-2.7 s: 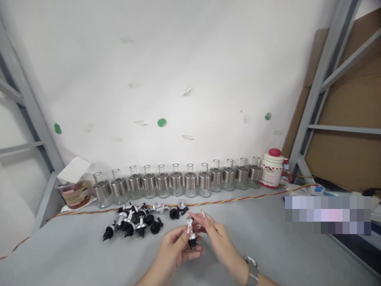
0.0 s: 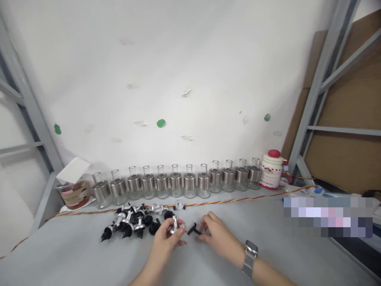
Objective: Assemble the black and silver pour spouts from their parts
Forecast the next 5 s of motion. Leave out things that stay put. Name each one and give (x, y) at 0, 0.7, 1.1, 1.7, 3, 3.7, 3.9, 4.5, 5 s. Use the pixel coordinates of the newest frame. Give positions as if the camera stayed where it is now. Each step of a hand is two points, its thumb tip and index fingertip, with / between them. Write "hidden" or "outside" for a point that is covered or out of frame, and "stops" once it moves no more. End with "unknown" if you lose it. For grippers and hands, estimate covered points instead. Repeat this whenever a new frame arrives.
black and silver pour spout: (174, 228) (180, 233) (181, 231) (183, 229) (187, 235) (187, 236) stops
left hand: (187, 225)/(183, 222) (186, 225)/(184, 228) (188, 231)/(187, 226) (190, 231)/(190, 226) (187, 230)/(195, 231) (184, 226)/(191, 226) (185, 227)/(191, 226) (185, 226)/(192, 233) (185, 228)/(190, 244)
right hand: (200, 235)/(201, 230) (197, 220)/(192, 220) (198, 222)/(196, 224) (196, 227)/(195, 228) (192, 234)/(194, 238) (193, 233)/(195, 237) (193, 233)/(195, 238) (192, 234)/(196, 240) (190, 236)/(196, 241)

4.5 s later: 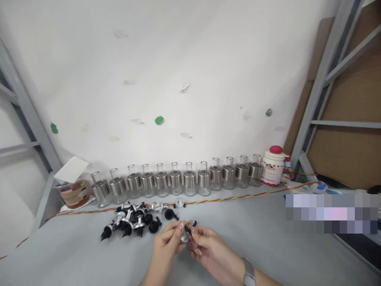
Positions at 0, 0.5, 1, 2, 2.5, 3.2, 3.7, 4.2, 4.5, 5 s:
left hand: (184, 225)/(191, 232) (185, 227)/(189, 242) (184, 223)/(190, 227) (183, 226)/(190, 228) (183, 224)/(191, 226) (185, 226)/(192, 229) (186, 228)/(194, 233) (184, 226)/(192, 227) (188, 230)/(194, 232) (187, 229)/(194, 233)

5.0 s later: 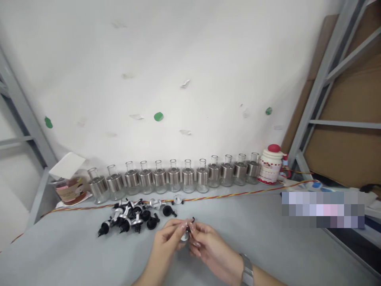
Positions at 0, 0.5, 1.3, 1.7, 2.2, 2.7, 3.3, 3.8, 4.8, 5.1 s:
black and silver pour spout: (185, 235) (184, 235) (183, 235) (182, 232) (166, 214) hidden hidden hidden hidden hidden
silver spout top: (177, 200) (177, 200) (177, 200) (177, 200) (177, 200) (177, 200) (177, 200) (178, 199) (201, 218) (203, 220)
black spout stopper: (167, 211) (167, 211) (167, 211) (167, 211) (167, 211) (167, 211) (167, 211) (171, 211) (172, 220) (172, 215)
left hand: (185, 226)/(192, 230) (183, 223)/(190, 228) (184, 220)/(190, 227) (180, 216)/(186, 224) (167, 208)/(174, 206) (163, 207)/(159, 204) (163, 217)/(172, 204) (166, 213)/(172, 209) (171, 224)/(176, 218) (175, 214)/(174, 211)
right hand: (189, 225)/(192, 234) (189, 225)/(190, 234) (191, 223)/(193, 230) (192, 218)/(194, 228) (197, 212)/(201, 225) (196, 213)/(203, 227) (194, 215)/(202, 227) (183, 205)/(175, 195) (201, 213)/(198, 211) (204, 207)/(197, 214)

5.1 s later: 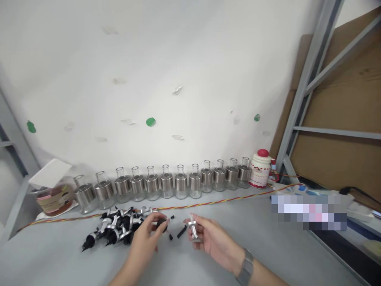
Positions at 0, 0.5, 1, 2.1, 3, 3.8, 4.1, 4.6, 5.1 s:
silver spout top: (193, 229) (181, 235) (185, 236) (179, 243) (181, 261) (182, 259) (177, 252) (178, 249) (179, 260)
black spout stopper: (161, 225) (171, 226) (175, 235) (169, 244) (175, 260) (172, 255) (172, 253) (173, 252) hidden
left hand: (166, 222)/(165, 220) (173, 229)/(174, 216) (179, 233)/(176, 233) (170, 231)/(174, 249) (170, 247)/(181, 251) (179, 248)/(185, 264) (174, 239)/(175, 256) (174, 239)/(179, 253) (172, 253)/(178, 262)
right hand: (196, 215)/(188, 223) (184, 228)/(178, 219) (186, 230)/(179, 219) (185, 243)/(181, 231) (190, 256)/(183, 269) (188, 252)/(184, 269) (183, 246)/(186, 265) (188, 247)/(180, 253) (193, 263)/(179, 269)

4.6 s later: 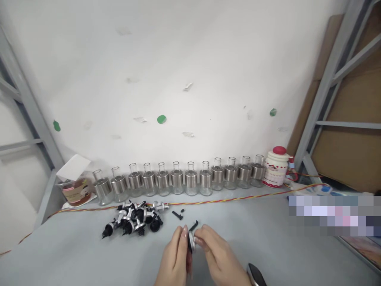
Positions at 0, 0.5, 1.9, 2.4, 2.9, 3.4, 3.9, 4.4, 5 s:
silver spout top: (192, 241) (193, 252) hidden hidden hidden hidden hidden hidden hidden
black spout stopper: (189, 243) hidden (193, 232) (191, 233) (193, 238) (195, 243) (197, 243) (194, 235) (193, 237)
left hand: (188, 232)/(192, 246) (185, 245)/(191, 254) (195, 235)/(193, 246) (187, 228)/(191, 239) (191, 231)/(193, 244) (191, 239)/(188, 232) (193, 236)/(193, 234) (191, 231)/(195, 242) (197, 236)/(196, 247)
right hand: (201, 240)/(193, 246) (206, 256)/(193, 261) (202, 227)/(191, 225) (200, 228)/(192, 226) (196, 232)/(192, 236) (198, 230)/(196, 240) (199, 230)/(197, 240) (199, 227)/(191, 228) (198, 231)/(196, 240)

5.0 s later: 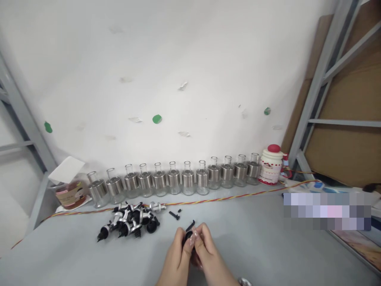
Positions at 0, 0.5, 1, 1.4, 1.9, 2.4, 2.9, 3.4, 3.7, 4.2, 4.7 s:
silver spout top: hidden hidden hidden hidden (188, 240) (191, 245) (196, 251) (201, 219) (190, 235) (172, 218) (167, 215)
black spout stopper: (189, 238) (191, 233) (186, 229) (186, 230) (185, 233) (188, 230) (189, 239) hidden hidden hidden hidden
left hand: (193, 236)/(192, 247) (183, 224)/(193, 240) (182, 224)/(188, 229) (184, 227)/(186, 238) (179, 220)/(187, 246) (182, 243)/(183, 248) (188, 251)/(188, 263) (179, 227)/(179, 224) (188, 240)/(194, 223) (172, 212)/(174, 214) (170, 213)/(170, 210)
right hand: (194, 231)/(192, 240) (197, 219)/(191, 231) (188, 231)/(183, 224) (187, 236)/(183, 227) (192, 240)/(186, 232) (195, 239)/(195, 251) (197, 242)/(202, 257) (203, 217)/(207, 233) (194, 224)/(198, 243) (191, 234)/(181, 232) (192, 233)/(185, 240)

